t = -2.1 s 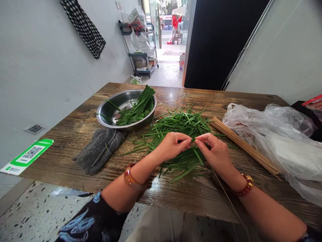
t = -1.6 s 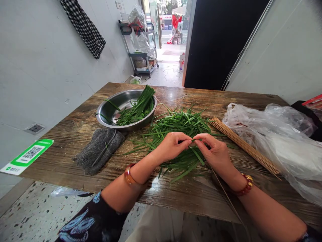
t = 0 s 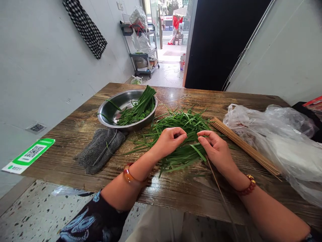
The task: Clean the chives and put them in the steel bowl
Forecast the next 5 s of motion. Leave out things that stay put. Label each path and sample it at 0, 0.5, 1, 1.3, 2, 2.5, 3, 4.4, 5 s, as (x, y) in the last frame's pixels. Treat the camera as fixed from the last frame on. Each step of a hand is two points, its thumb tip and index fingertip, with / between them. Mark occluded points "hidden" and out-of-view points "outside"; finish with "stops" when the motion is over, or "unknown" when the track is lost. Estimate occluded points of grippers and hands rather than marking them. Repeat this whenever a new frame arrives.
left hand: (187, 136)/(186, 141) (186, 134)/(186, 139) (185, 134)/(185, 138) (187, 135)/(187, 139) (187, 135)/(188, 139) (187, 136)/(189, 139) (188, 136)/(190, 139) (190, 139)/(191, 142) (192, 143)/(195, 145)
right hand: (199, 138)/(197, 136) (196, 141)/(194, 139) (196, 144)/(192, 140) (195, 144)/(190, 139) (195, 144)/(190, 138) (195, 144)/(190, 139) (195, 144)/(191, 139) (195, 144)/(194, 134) (195, 142)/(195, 135)

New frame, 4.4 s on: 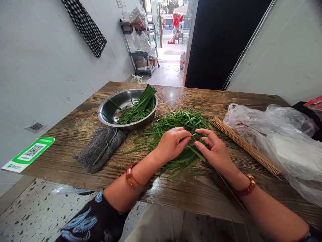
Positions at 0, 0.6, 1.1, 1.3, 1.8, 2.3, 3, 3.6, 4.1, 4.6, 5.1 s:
bamboo skewer: (220, 176) (220, 176) (220, 175) (219, 175) (219, 175) (219, 175) (215, 170) (214, 169) (214, 168) (210, 164) (217, 175)
aligned bunch of chives: (185, 158) (186, 158) (187, 158) (186, 158) (182, 156) (182, 157) (179, 148) (179, 148) (179, 149) (176, 146) (180, 161)
left hand: (190, 138)/(192, 141) (192, 142)/(196, 144) (194, 150)/(195, 150) (194, 150)/(194, 151) (179, 125)/(178, 126) (177, 127)/(181, 122) (189, 132)/(187, 140) (190, 132)/(182, 142) (193, 134)/(186, 143) (195, 142)/(189, 142) (197, 149)/(193, 150)
right hand: (195, 143)/(195, 133) (196, 141)/(195, 134) (197, 139)/(195, 137) (196, 140)/(195, 138) (194, 141)/(193, 140) (194, 143)/(193, 142) (201, 136)/(194, 135) (194, 144)/(194, 150) (195, 144)/(196, 152) (199, 139)/(196, 142) (195, 142)/(194, 143)

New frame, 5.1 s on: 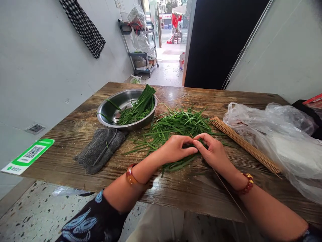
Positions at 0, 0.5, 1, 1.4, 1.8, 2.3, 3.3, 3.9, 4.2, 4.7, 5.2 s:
bamboo skewer: (217, 175) (218, 174) (219, 176) (216, 179) (214, 176) (209, 172) (216, 182) (215, 170) (215, 172) (214, 170) (216, 172)
aligned bunch of chives: (180, 161) (182, 159) (183, 159) (181, 158) (180, 156) (177, 154) (180, 156) (182, 156) (179, 161) stops
left hand: (197, 149)/(193, 149) (179, 133)/(181, 134) (179, 138)/(180, 137) (177, 130)/(180, 131) (177, 128)/(181, 130) (163, 139)/(167, 138) (165, 135)/(171, 132) (176, 130)/(175, 131) (177, 135)/(178, 134) (177, 132)/(180, 130) (180, 132)/(181, 128)
right hand: (195, 141)/(194, 142) (195, 142)/(195, 145) (193, 141)/(195, 145) (193, 141)/(195, 146) (194, 139)/(195, 145) (193, 140)/(192, 143) (193, 141)/(193, 144) (191, 137)/(189, 139) (190, 141)/(187, 142) stops

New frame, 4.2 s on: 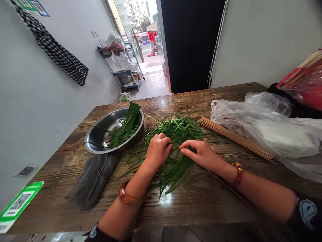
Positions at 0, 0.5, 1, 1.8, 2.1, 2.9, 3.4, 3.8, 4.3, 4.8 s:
bamboo skewer: (213, 175) (211, 173) (214, 176) (212, 178) (218, 188) stops
single chive leaf: hidden hidden hidden hidden hidden (165, 157) (175, 149) (162, 144) (160, 150) (162, 147)
left hand: (171, 145)/(171, 144) (169, 143)/(171, 140) (172, 142)/(172, 137) (168, 138)/(170, 136) (168, 138)/(170, 137) (171, 140)/(174, 140) (180, 145)/(182, 146) (163, 132)/(165, 137) (167, 134)/(167, 138) (170, 137)/(171, 137)
right hand: (182, 150)/(180, 150) (183, 149)/(181, 150) (183, 151)/(181, 152) (183, 152)/(182, 153) (200, 132)/(197, 133) (195, 136)/(196, 138) (184, 150)/(185, 152) (187, 146)/(185, 147) (200, 132)/(198, 128) (204, 125)/(203, 125)

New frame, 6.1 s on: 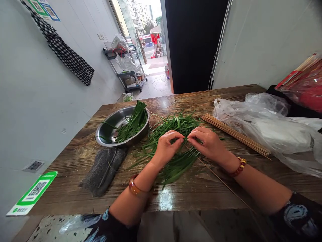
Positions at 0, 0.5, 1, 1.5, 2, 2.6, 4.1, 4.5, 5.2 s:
single chive leaf: (184, 140) (178, 143) (184, 140) (185, 141) (186, 142) (175, 143) (171, 142) (172, 141) (173, 140)
left hand: (184, 140)/(186, 141) (181, 138)/(180, 138) (185, 141)/(185, 141) (185, 142)/(187, 143) (185, 143)/(186, 144) (176, 136)/(177, 138) (172, 133)/(172, 136) (173, 133)/(173, 136) (174, 134)/(174, 137)
right hand: (190, 139)/(190, 142) (195, 133)/(193, 135) (189, 139)/(187, 140) (189, 139)/(188, 142) (189, 140)/(189, 143) (205, 125)/(203, 126) (192, 138)/(192, 139) (197, 131)/(196, 132) (197, 133)/(194, 132)

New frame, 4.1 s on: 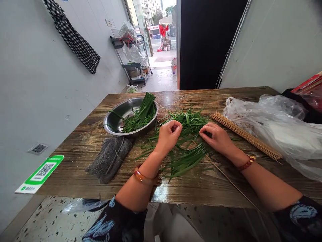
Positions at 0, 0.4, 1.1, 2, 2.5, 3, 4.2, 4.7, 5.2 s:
single chive leaf: (180, 136) (181, 136) (182, 134) (183, 136) (195, 136) (196, 136) (193, 132) stops
left hand: (182, 127)/(182, 130) (183, 128)/(182, 130) (184, 128)/(183, 131) (184, 129)/(184, 132) (193, 135)/(193, 138) (195, 137)/(196, 139) (192, 134)/(191, 135) stops
right hand: (200, 134)/(200, 136) (207, 127)/(206, 128) (206, 129)/(203, 129) (204, 131)/(203, 133) (201, 135)/(201, 139) (200, 135)/(202, 140) (201, 135)/(191, 130) (199, 137)/(190, 129) (198, 137)/(191, 129)

